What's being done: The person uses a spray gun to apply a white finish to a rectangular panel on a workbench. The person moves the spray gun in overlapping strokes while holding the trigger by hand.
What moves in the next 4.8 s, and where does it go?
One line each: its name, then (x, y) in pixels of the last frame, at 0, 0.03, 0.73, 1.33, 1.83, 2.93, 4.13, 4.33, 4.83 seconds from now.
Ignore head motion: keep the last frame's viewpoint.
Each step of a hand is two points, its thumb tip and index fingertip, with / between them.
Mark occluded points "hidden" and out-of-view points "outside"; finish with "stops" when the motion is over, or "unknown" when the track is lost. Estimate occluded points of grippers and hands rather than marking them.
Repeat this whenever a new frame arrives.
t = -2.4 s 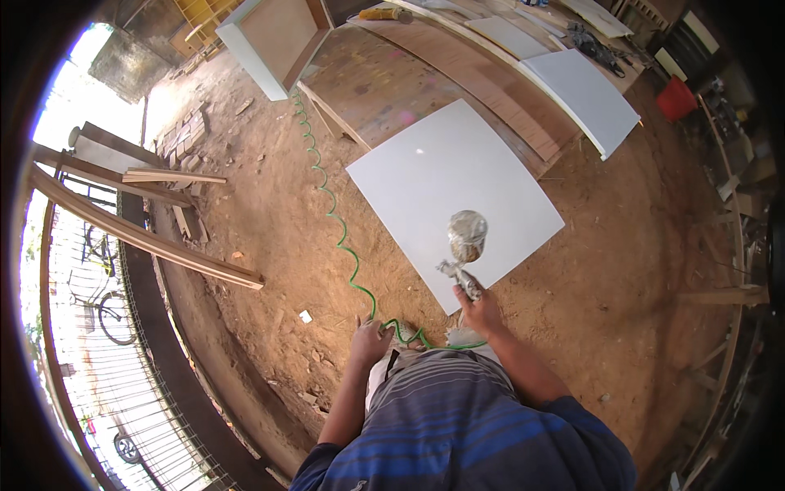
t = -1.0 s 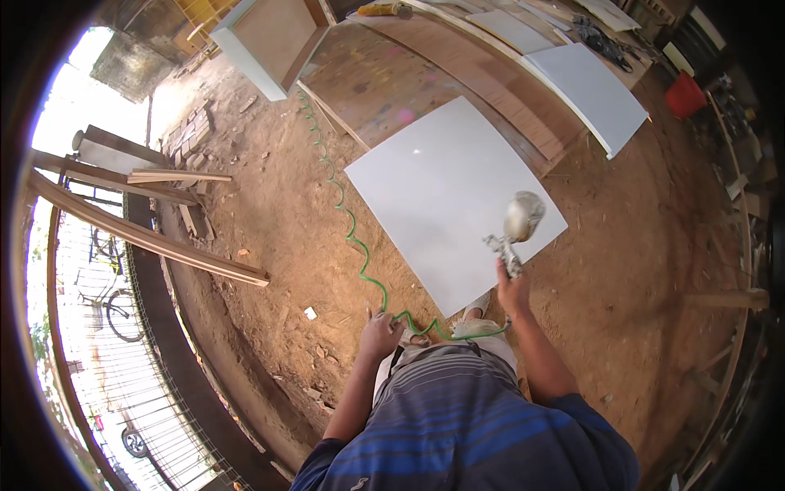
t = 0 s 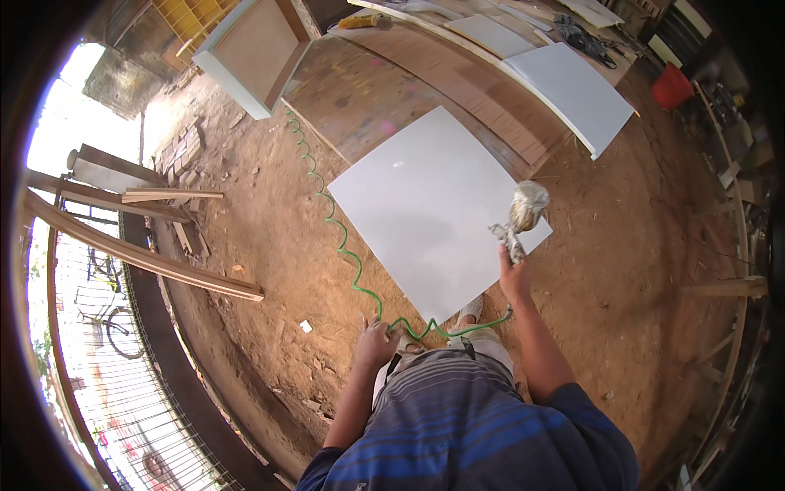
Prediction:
paint spray gun with cup: (520, 222) (526, 219) (496, 243) (455, 262) (553, 205) (446, 286) (498, 257) (456, 287) (492, 262)
green coiled air hose: (357, 259) (358, 259) (351, 264) (343, 268) (367, 256) (344, 270) stops
left hand: (400, 330)/(388, 337) (401, 329)/(389, 336) (393, 335)/(381, 339) (383, 339)/(371, 344) (411, 329)/(398, 334) (382, 341)/(370, 345) (395, 339)/(384, 343) (387, 345)/(376, 348) (389, 340)/(377, 345)
right hand: (502, 247)/(504, 238) (506, 242)/(509, 233) (479, 272)/(483, 261) (448, 298)/(452, 283) (533, 221)/(533, 219) (440, 322)/(443, 307) (481, 288)/(484, 279) (447, 322)/(449, 308) (475, 293)/(478, 286)

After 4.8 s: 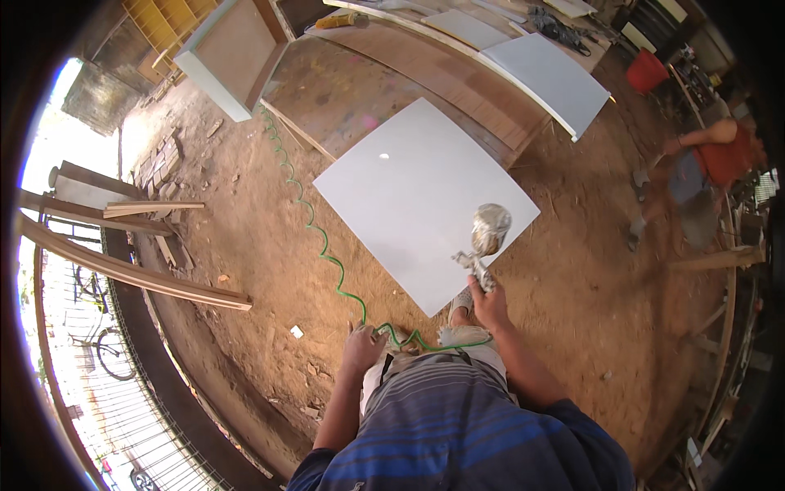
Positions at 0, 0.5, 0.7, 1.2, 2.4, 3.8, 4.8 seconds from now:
paint spray gun with cup: (485, 245) (554, 194) (545, 205) (450, 286) (535, 228) (569, 212) (463, 292)
green coiled air hose: (340, 265) (354, 251) (353, 253) (336, 272) (357, 263) (365, 262) (342, 278)
left hand: (386, 334)/(374, 340) (406, 322)/(393, 326) (403, 323)/(389, 328) (380, 342)/(367, 347) (406, 335)/(392, 338) (418, 335)/(404, 339) (388, 351)/(375, 354)
right hand: (470, 278)/(472, 271) (531, 209)/(527, 213) (524, 223)/(520, 235) (443, 321)/(445, 308) (516, 251)/(514, 259) (545, 226)/(542, 226) (455, 331)/(458, 314)

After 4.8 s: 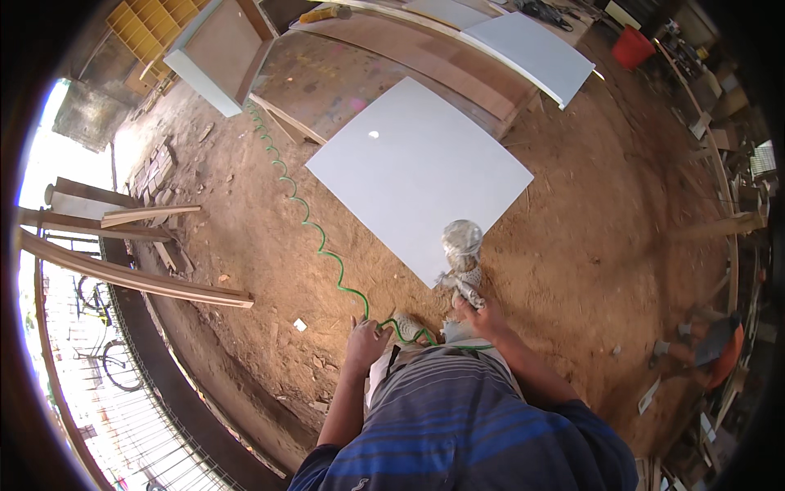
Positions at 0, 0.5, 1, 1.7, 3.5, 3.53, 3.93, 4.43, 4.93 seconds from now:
paint spray gun with cup: (461, 261) (536, 196) (548, 190) (454, 277) (460, 286) (462, 284) (507, 244) (559, 196) (539, 225)
green coiled air hose: (339, 259) (358, 245) (355, 241) (341, 264) (345, 268) (346, 267) (353, 258) (365, 242) (354, 249)
left hand: (390, 330)/(378, 335) (412, 313)/(399, 320) (413, 308)/(399, 316) (393, 331)/(379, 336) (398, 336)/(384, 340) (398, 336)/(384, 339) (407, 327)/(392, 332) (420, 311)/(406, 317) (407, 321)/(392, 324)
right hand: (457, 302)/(458, 285) (519, 220)/(521, 217) (527, 209)/(528, 210) (456, 317)/(457, 299) (462, 324)/(462, 308) (462, 323)/(462, 308) (497, 277)/(498, 266) (541, 215)/(542, 213) (520, 247)/(523, 243)

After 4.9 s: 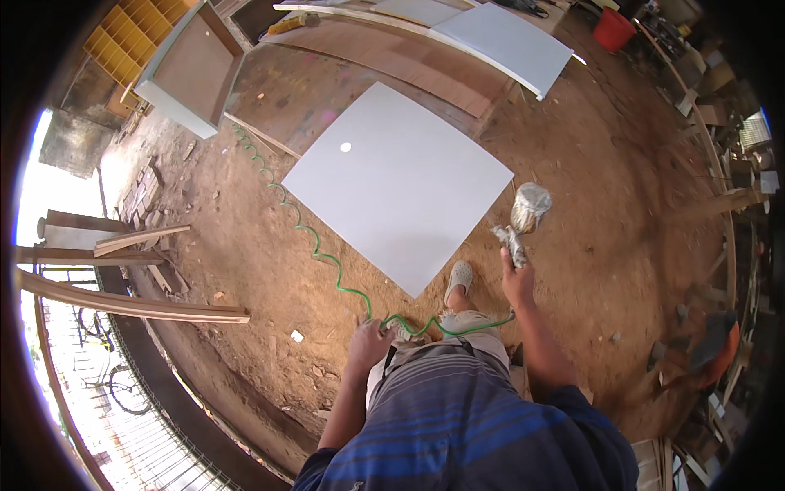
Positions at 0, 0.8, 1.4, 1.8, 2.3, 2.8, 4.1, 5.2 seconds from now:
paint spray gun with cup: (522, 225) (455, 294) (425, 297) (361, 314) (378, 358) (453, 337) (467, 271) (462, 294)
green coiled air hose: (337, 263) (322, 289) (326, 264) (277, 254) (283, 281) (334, 314) (371, 304) (374, 300)
left hand: (395, 330)/(382, 334) (377, 354)/(367, 356) (345, 294)/(335, 279) (348, 376)/(303, 294) (383, 384)/(337, 331) (354, 258)/(347, 242) (441, 342)/(433, 354) (443, 342)/(437, 351)
right hand: (504, 249)/(508, 244) (450, 332)/(451, 319) (400, 355)/(403, 317) (363, 359)/(356, 335) (363, 381)/(353, 365) (417, 379)/(425, 334) (473, 305)/(462, 286) (473, 325)/(460, 307)

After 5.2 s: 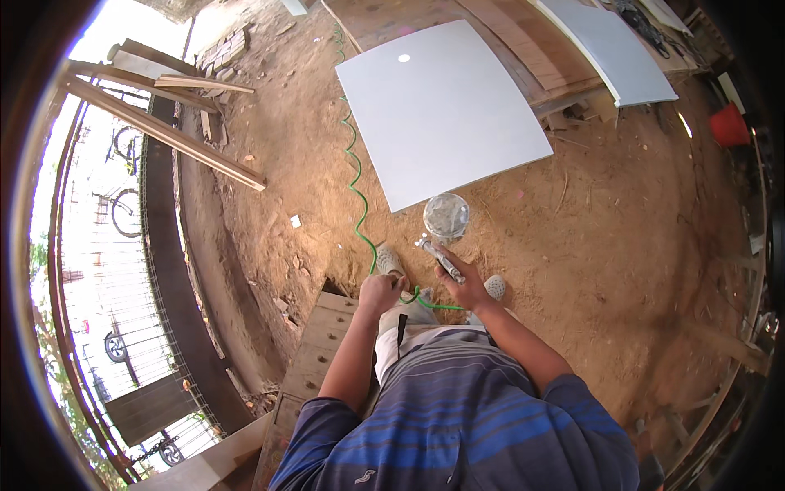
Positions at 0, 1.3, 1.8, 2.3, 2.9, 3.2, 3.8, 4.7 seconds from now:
paint spray gun with cup: (443, 234) (440, 239) (453, 237) (447, 235) (481, 222) (503, 216) (536, 203) (577, 198)
green coiled air hose: (364, 203) (363, 210) (366, 206) (364, 205) (370, 205) (376, 201) (395, 225) (400, 228)
left hand: (405, 278)/(396, 285) (406, 285)/(394, 293) (408, 284)/(396, 293) (406, 281)/(397, 288) (411, 278)/(399, 284) (418, 273)/(405, 279) (428, 259)/(413, 267) (433, 256)/(418, 263)
right hand: (436, 272)/(434, 246) (432, 274)/(432, 249) (442, 268)/(445, 243) (437, 269)/(438, 243) (463, 253)/(467, 233) (483, 242)/(490, 222) (512, 224)/(519, 208) (548, 207)/(551, 201)

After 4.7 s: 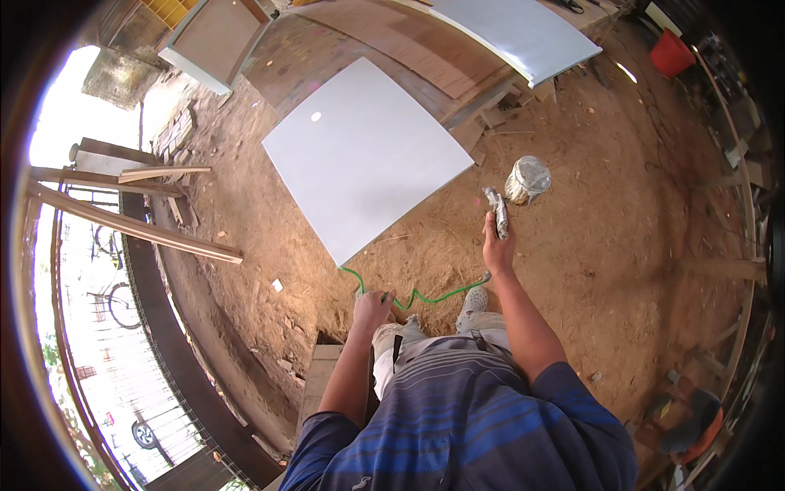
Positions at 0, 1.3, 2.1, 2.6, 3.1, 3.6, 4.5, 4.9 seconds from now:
paint spray gun with cup: (515, 195) (519, 194) (448, 222) (420, 244) (478, 207) (519, 187) (414, 240) (393, 254)
green coiled air hose: (357, 275) (360, 277) (345, 276) (338, 273) (341, 273) (353, 278) (330, 255) (327, 258)
left hand: (394, 292)/(383, 302) (400, 297)/(390, 307) (395, 306)/(387, 316) (393, 310)/(385, 320) (395, 306)/(387, 316) (401, 302)/(390, 313) (389, 313)/(382, 322) (385, 317)/(380, 325)
right hand: (486, 215)/(491, 206) (493, 210)/(491, 211) (434, 255)/(438, 235) (415, 278)/(415, 258) (457, 235)/(463, 218) (493, 205)/(491, 211) (408, 275)/(409, 254) (394, 288)/(391, 265)

